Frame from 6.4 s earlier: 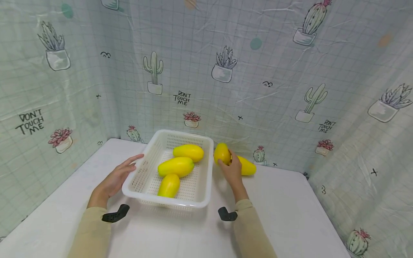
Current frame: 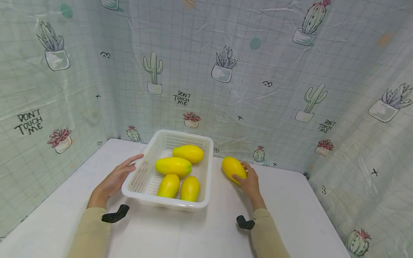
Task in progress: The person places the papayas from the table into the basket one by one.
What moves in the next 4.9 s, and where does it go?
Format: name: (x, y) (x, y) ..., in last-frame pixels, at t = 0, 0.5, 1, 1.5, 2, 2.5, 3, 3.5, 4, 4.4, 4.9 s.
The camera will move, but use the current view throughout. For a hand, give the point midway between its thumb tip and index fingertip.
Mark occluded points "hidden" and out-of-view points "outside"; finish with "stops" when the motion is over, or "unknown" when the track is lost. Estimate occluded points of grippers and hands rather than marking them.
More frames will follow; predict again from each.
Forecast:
yellow papaya: (234, 171) (233, 170) (231, 167) (231, 164) (230, 161) (230, 158) (228, 156) (224, 154) (220, 153) (217, 152) (214, 153)
right hand: (236, 170) (235, 169) (233, 167) (232, 164) (232, 160) (232, 159) (230, 156) (226, 154) (221, 152) (219, 151) (216, 151)

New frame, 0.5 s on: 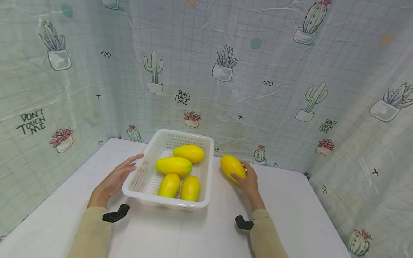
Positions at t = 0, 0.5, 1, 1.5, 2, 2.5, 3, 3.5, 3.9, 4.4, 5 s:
yellow papaya: (234, 169) (232, 167) (231, 164) (231, 160) (230, 157) (229, 155) (225, 153) (220, 152) (217, 152) (214, 152) (212, 150)
right hand: (235, 169) (234, 167) (233, 164) (232, 160) (232, 158) (231, 156) (226, 153) (222, 151) (219, 151) stops

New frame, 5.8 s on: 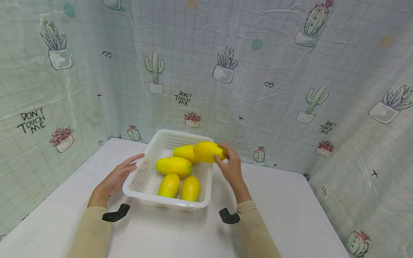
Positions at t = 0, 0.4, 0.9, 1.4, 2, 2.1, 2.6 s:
yellow papaya: (210, 152) (201, 155) (192, 173) stops
right hand: (214, 150) (207, 155) (207, 157) (209, 159) (212, 159) (212, 159) unknown

